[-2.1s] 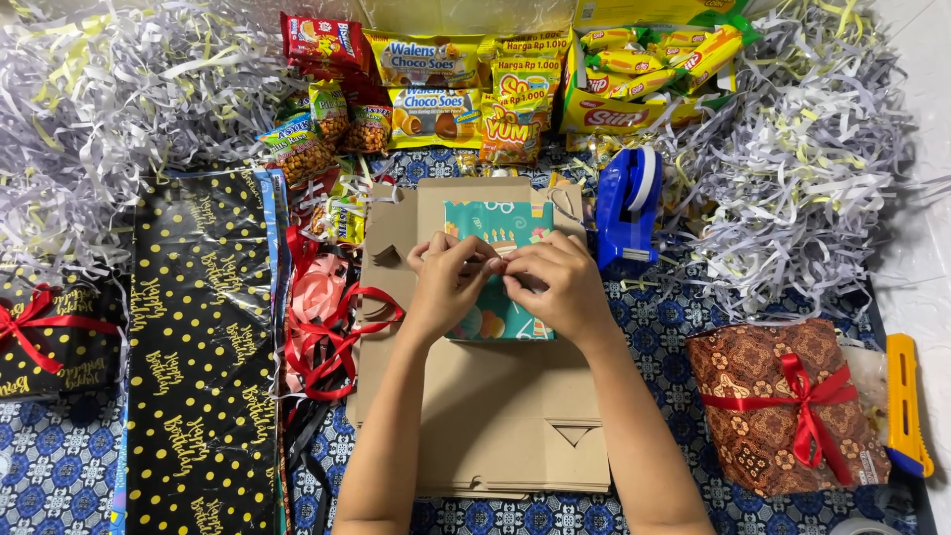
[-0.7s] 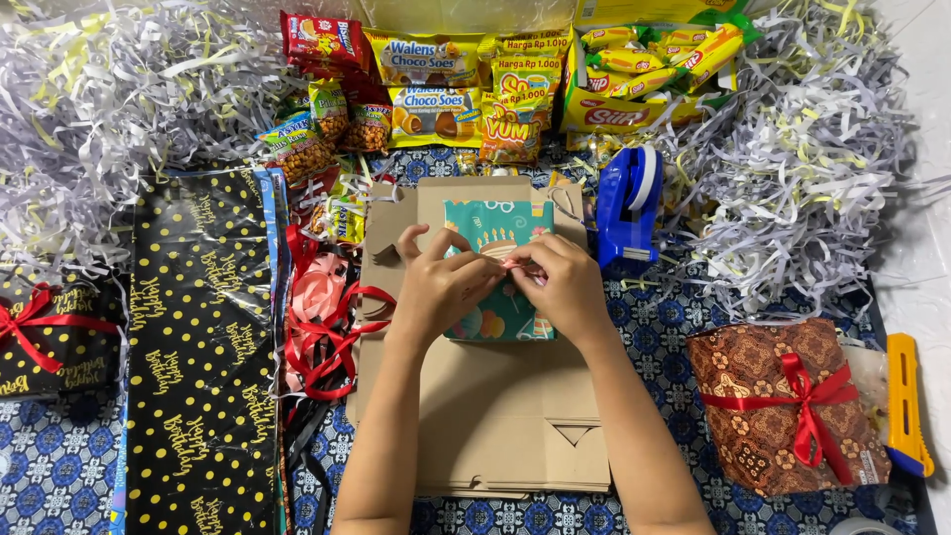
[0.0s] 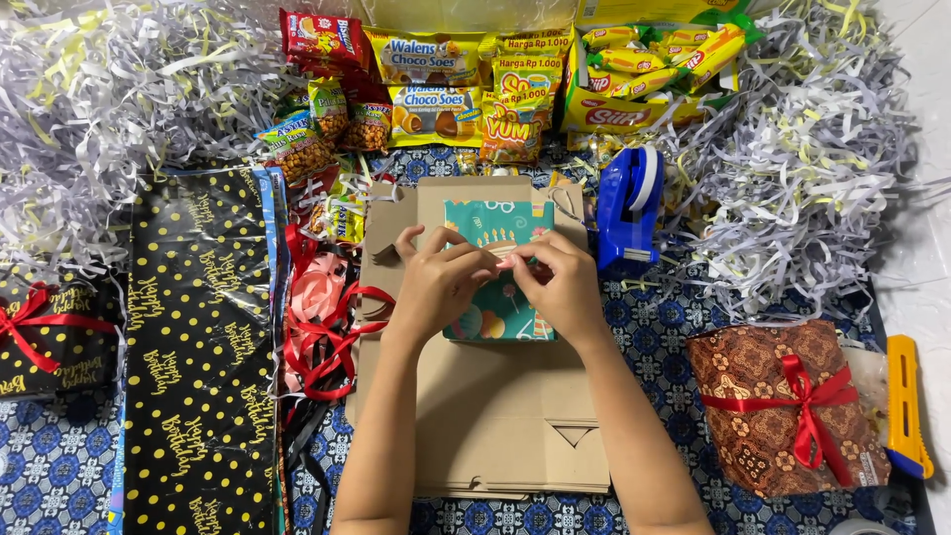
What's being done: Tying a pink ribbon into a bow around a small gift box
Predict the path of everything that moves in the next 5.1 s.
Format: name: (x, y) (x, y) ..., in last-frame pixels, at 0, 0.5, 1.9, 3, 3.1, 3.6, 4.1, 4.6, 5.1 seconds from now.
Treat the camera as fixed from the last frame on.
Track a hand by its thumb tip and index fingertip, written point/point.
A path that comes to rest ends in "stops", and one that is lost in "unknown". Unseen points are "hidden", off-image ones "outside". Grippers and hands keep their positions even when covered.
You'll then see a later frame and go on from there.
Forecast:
left hand: (496, 269)/(492, 270) (484, 267)/(482, 274) (481, 289)/(482, 266) (478, 279)/(482, 264) (475, 287)/(483, 269) (477, 280)/(484, 272) (489, 270)/(496, 264) (489, 262)/(494, 250) (480, 271)/(470, 257)
right hand: (513, 256)/(511, 257) (524, 250)/(522, 248) (519, 245)/(525, 243) (522, 254)/(529, 254) (522, 254)/(529, 254) (520, 256)/(525, 254) (516, 260)/(523, 258) (518, 254)/(530, 256) (527, 246)/(543, 256)

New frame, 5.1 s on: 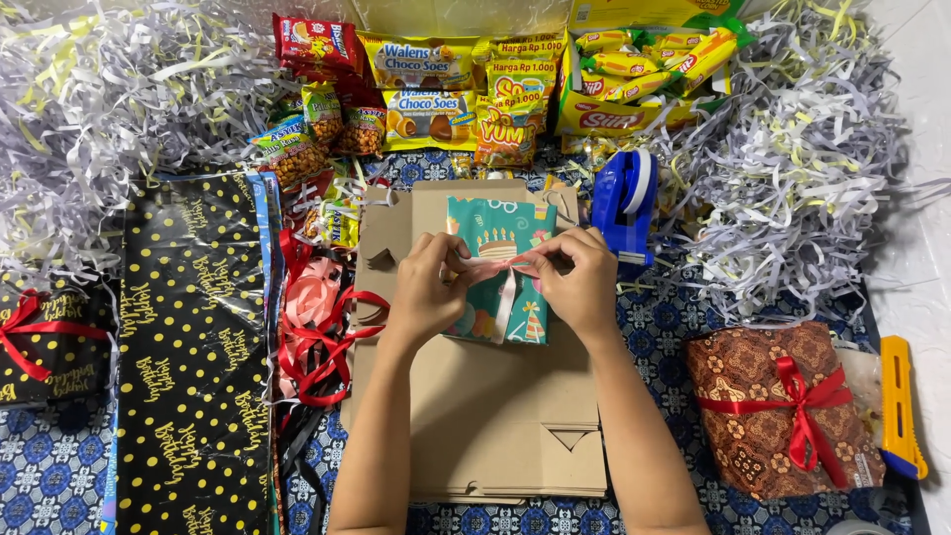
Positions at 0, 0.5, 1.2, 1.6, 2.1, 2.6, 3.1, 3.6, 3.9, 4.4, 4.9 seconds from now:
pink ribbon: (505, 266) (506, 265) (516, 264) (521, 253) (522, 261) (508, 262) (491, 259) (501, 259) (493, 259) (498, 260) (501, 257)
left hand: (474, 275)/(463, 261) (466, 276)/(459, 266) (499, 272)/(498, 266) (500, 267)/(509, 262) (496, 277)/(504, 263) (476, 277)/(472, 255) (474, 273)/(473, 253) (489, 286)/(489, 270) (480, 267)/(475, 251) (467, 259)/(478, 250) (473, 268)/(484, 249)
right hand: (521, 250)/(537, 260) (522, 249)/(542, 257) (517, 294)/(528, 282) (531, 293)/(533, 279) (539, 305)/(534, 299) (519, 274)/(507, 265) (503, 264)/(499, 259) (500, 261)/(502, 257) (501, 282)/(499, 279) (510, 304)/(501, 294) (509, 298)/(504, 301)

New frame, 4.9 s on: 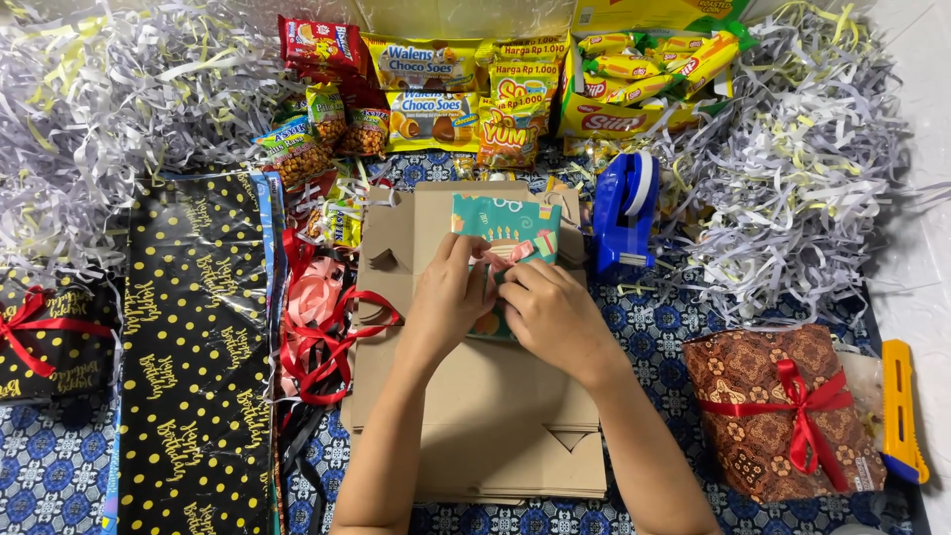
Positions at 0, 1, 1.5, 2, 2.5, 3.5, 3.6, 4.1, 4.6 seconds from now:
left hand: (474, 269)/(486, 251) (501, 272)/(508, 270) (492, 283)/(507, 264) (504, 267)/(506, 264) (499, 268)/(504, 270) (481, 266)/(498, 274) stops
right hand: (510, 299)/(506, 303) (508, 321)/(514, 318) (513, 323)/(513, 325) (537, 300)/(544, 283) (536, 294)/(534, 285) (528, 315)/(527, 307) (522, 320)/(521, 310) (515, 250)/(520, 245) (513, 243)/(519, 245)

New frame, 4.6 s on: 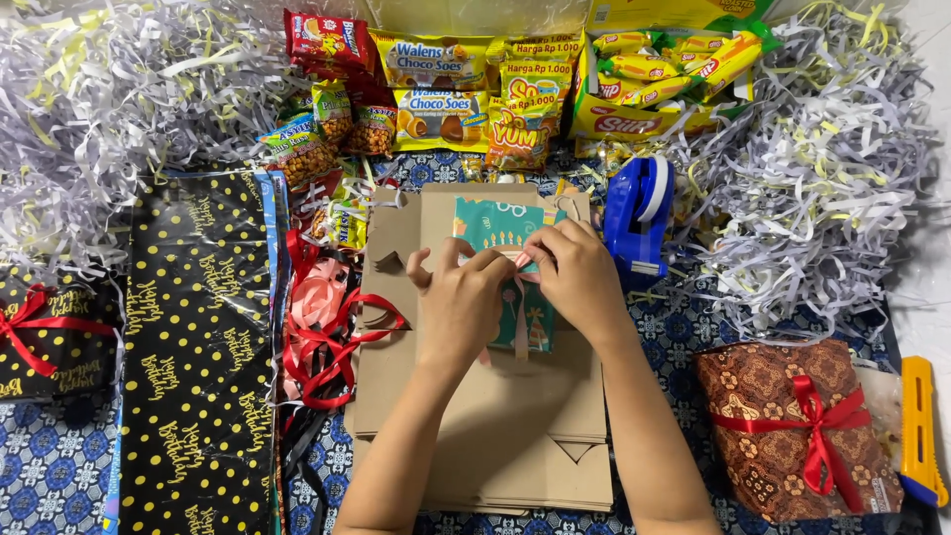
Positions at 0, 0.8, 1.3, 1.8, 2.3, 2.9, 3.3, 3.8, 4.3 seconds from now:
left hand: (487, 276)/(506, 280) (500, 271)/(507, 273) (494, 278)/(476, 283) (486, 270)/(482, 264) (477, 263)/(461, 247) (469, 261)/(448, 252) (475, 267)/(474, 257) (499, 282)/(501, 278) (496, 279)/(501, 280)
right hand: (523, 250)/(529, 252) (525, 254)/(536, 256) (525, 254)/(540, 254) (532, 266)/(541, 252) (536, 271)/(546, 253) (539, 270)/(568, 253) (545, 264)/(558, 256) (523, 308)/(527, 297) (530, 324)/(527, 310)

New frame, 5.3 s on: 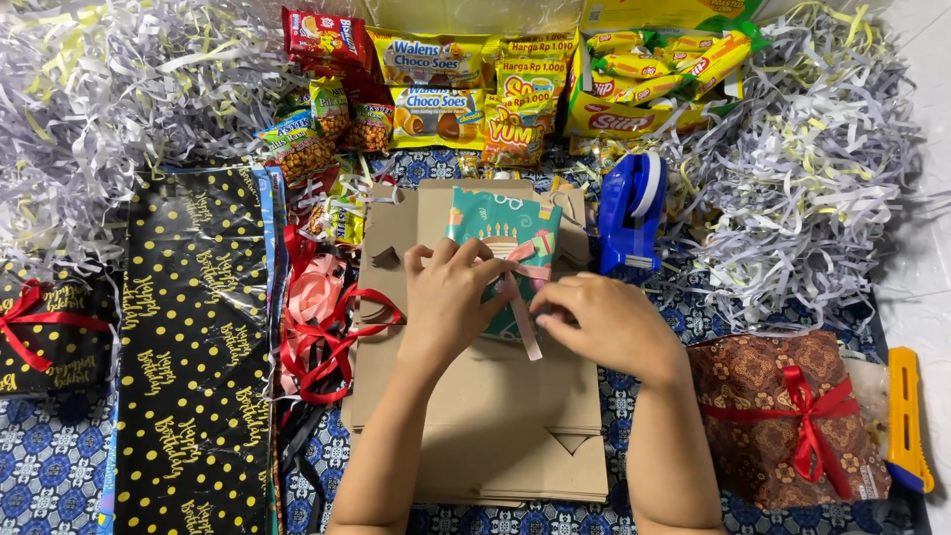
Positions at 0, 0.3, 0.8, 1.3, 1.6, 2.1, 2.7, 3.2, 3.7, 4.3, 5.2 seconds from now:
left hand: (502, 295)/(504, 273) (507, 272)/(509, 265) (501, 276)/(503, 259) (481, 278)/(461, 278) (481, 284)/(469, 266) (477, 266)/(473, 265) (460, 266)/(468, 268) (465, 263)/(469, 266) (468, 262)/(470, 265) (475, 264)/(473, 258) (482, 268)/(477, 260)
right hand: (545, 312)/(537, 313) (554, 275)/(553, 270) (543, 258)/(540, 244) (519, 249)/(532, 247) (521, 252)/(531, 247) (518, 248)/(525, 245) (522, 246)/(532, 253) (509, 260)/(512, 250) (516, 256)/(523, 257) (522, 254)/(529, 238) (518, 253)/(516, 237)

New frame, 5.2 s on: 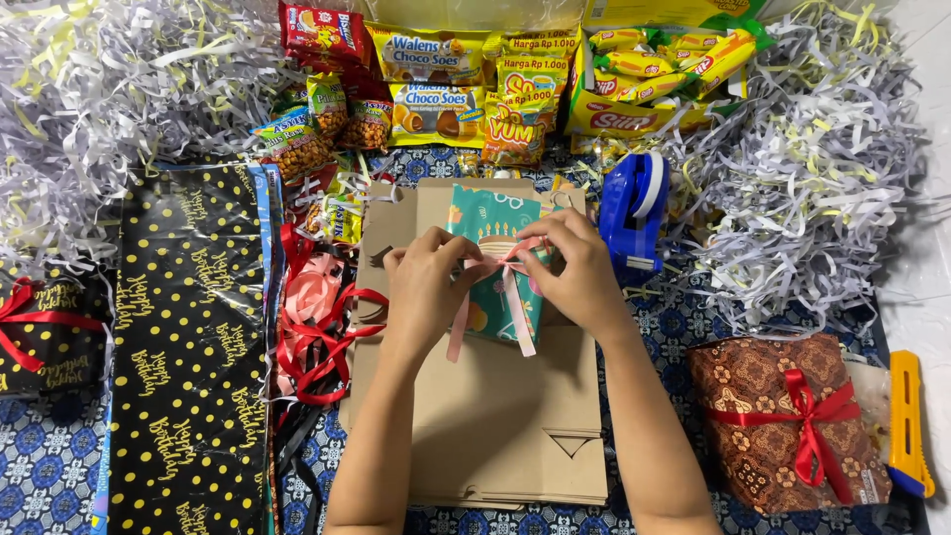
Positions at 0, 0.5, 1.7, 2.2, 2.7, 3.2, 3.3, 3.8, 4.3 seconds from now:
right hand: (519, 253)/(517, 237) (500, 266)/(500, 260) (509, 270)/(503, 256) (510, 268)/(506, 260) (505, 264)/(504, 261) (500, 265)/(498, 259) (503, 263)/(501, 259) (506, 266)/(507, 261) (511, 269)/(511, 240)

